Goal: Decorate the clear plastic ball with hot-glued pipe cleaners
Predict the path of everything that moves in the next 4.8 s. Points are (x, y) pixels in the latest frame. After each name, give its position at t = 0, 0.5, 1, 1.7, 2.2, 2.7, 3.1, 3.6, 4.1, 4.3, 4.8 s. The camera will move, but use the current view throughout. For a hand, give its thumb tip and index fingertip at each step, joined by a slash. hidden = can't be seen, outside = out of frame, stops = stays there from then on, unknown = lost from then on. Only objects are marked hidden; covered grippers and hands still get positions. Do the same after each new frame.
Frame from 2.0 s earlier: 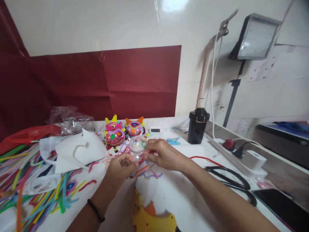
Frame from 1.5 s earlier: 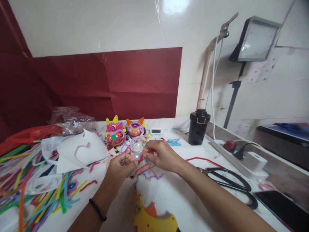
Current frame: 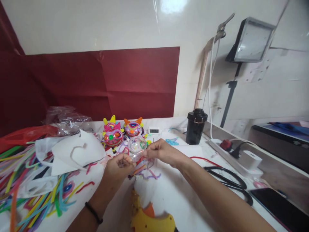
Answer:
clear plastic ball with colored stripes: (140, 163) (141, 164) (140, 163) (138, 160) (134, 157) (132, 155) stops
yellow hot glue gun: (147, 220) (147, 220) (147, 220) (147, 220) (140, 223) (140, 217) (151, 181) (148, 180) stops
red pipe cleaner: (141, 159) (141, 161) (140, 157) (142, 148) (137, 132) (134, 132) (134, 130) (143, 130) stops
left hand: (135, 163)/(131, 165) (137, 164)/(132, 166) (134, 160)/(129, 164) (131, 159)/(125, 161) (126, 155)/(121, 159) (124, 154)/(120, 158) (124, 154)/(120, 158) (128, 156)/(123, 160) stops
right hand: (143, 156)/(148, 161) (146, 158)/(146, 161) (144, 152)/(143, 155) (145, 147)/(142, 146) outside/(150, 214) (149, 226)/(148, 214) (163, 193)/(151, 181) (156, 195)/(147, 183) (155, 195)/(146, 182) (154, 195)/(146, 184) (153, 193)/(150, 186)

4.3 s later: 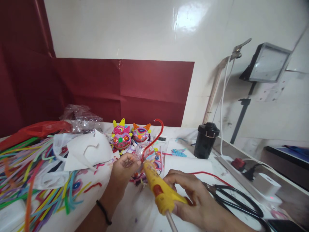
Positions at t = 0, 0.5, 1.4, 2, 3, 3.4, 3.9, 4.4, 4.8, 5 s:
yellow hot glue gun: (161, 190) (162, 188) (163, 188) (167, 178) (166, 180) (167, 177) (165, 184) (166, 183) (166, 179) (167, 177)
right hand: (169, 205)/(160, 192) (169, 203)/(164, 195) (170, 202)/(166, 196) (175, 190)/(168, 185) (174, 194)/(168, 188) (177, 190)/(170, 185) (173, 200)/(168, 191) (174, 199)/(169, 191) (175, 194)/(170, 188) (175, 192)/(170, 186)

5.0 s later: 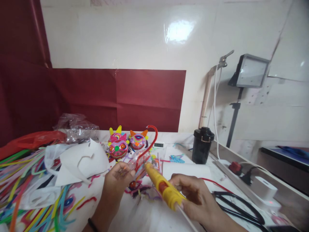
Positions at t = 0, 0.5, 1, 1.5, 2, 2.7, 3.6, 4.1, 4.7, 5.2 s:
clear plastic ball with colored stripes: (141, 166) (139, 164) (141, 165) (148, 174) (149, 174) (149, 174) (154, 181) (155, 170) (152, 181) (153, 184)
yellow hot glue gun: (164, 188) (154, 213) (144, 230) outside stops
red pipe cleaner: (153, 142) (141, 138) (144, 141) (149, 167) (149, 169) (148, 169) (153, 174) (154, 161) (139, 184) (149, 173)
left hand: (135, 170)/(128, 173) (129, 167)/(124, 170) (131, 167)/(126, 171) (142, 175)/(135, 178) (142, 175)/(136, 178) (140, 175)/(134, 177) (145, 178)/(141, 178) (135, 168)/(135, 167) (151, 181)/(149, 177) (152, 183)/(147, 184)
right hand: (172, 204)/(168, 196) (160, 231)/(162, 214) (154, 225)/(156, 219) (153, 162)/(151, 167) (156, 166)/(157, 171) (154, 166)/(159, 160) (159, 176)/(161, 168) (164, 163)/(166, 163) (154, 181)/(160, 176) (156, 181)/(152, 177)

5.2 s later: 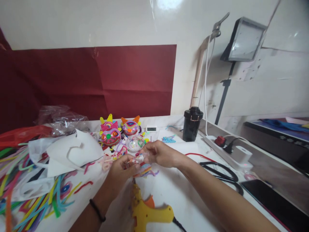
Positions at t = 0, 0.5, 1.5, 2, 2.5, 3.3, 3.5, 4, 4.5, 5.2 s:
clear plastic ball with colored stripes: (142, 164) (142, 167) (136, 168) (141, 163) (132, 158) (127, 158) (126, 157) (127, 159) (128, 159) (130, 158)
yellow hot glue gun: (146, 211) (146, 211) (146, 211) (146, 211) (146, 211) (140, 212) (150, 204) (155, 175) (155, 175) (152, 179)
red pipe cleaner: (138, 155) (138, 155) (138, 159) (143, 149) (133, 144) (128, 142) (127, 142) (130, 143) (134, 143) (135, 144)
left hand: (141, 164)/(137, 165) (143, 167)/(142, 167) (135, 161)/(132, 164) (136, 159)/(134, 159) (127, 155)/(124, 159) (122, 154)/(120, 157) (121, 154)/(121, 155) (122, 154)/(121, 156) (124, 156)/(121, 158) (124, 156)/(121, 157)

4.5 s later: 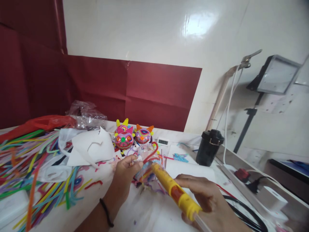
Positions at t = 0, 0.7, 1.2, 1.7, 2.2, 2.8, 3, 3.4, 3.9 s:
yellow hot glue gun: (176, 192) (174, 195) (176, 185) (179, 179) (179, 179) (179, 177) (181, 175) (183, 171) (187, 169)
right hand: (181, 214)/(171, 187) (177, 215)/(169, 188) (181, 208)/(176, 202) (185, 201)/(178, 196) (189, 205)/(182, 200) (189, 201)/(181, 197) (189, 199)/(182, 196) (192, 192)/(188, 195) (197, 187)/(192, 193)

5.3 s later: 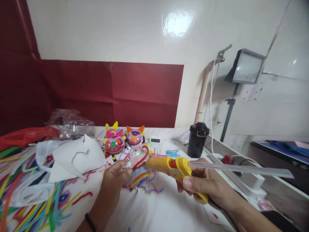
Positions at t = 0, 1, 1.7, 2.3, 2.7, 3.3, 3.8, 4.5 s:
clear plastic ball with colored stripes: (137, 171) (135, 169) (133, 166) (128, 166) (139, 169) (145, 176) stops
yellow hot glue gun: (174, 166) (175, 163) (179, 164) (142, 219) (153, 230) stops
red pipe cleaner: (144, 158) (140, 156) (133, 152) (128, 151) (143, 159) (148, 168) stops
left hand: (133, 170)/(129, 168) (131, 168)/(125, 164) (124, 165)/(123, 161) (122, 162)/(119, 161) (134, 170)/(128, 167) (139, 173)/(136, 173) (139, 175)/(134, 173) (140, 173)/(135, 170)
right hand: (182, 184)/(181, 190) (184, 178)/(182, 185) (186, 186)/(180, 182) (148, 219)/(148, 219) (161, 175)/(154, 167) (157, 165)/(154, 165) (158, 162)/(155, 165) (159, 168)/(161, 171)

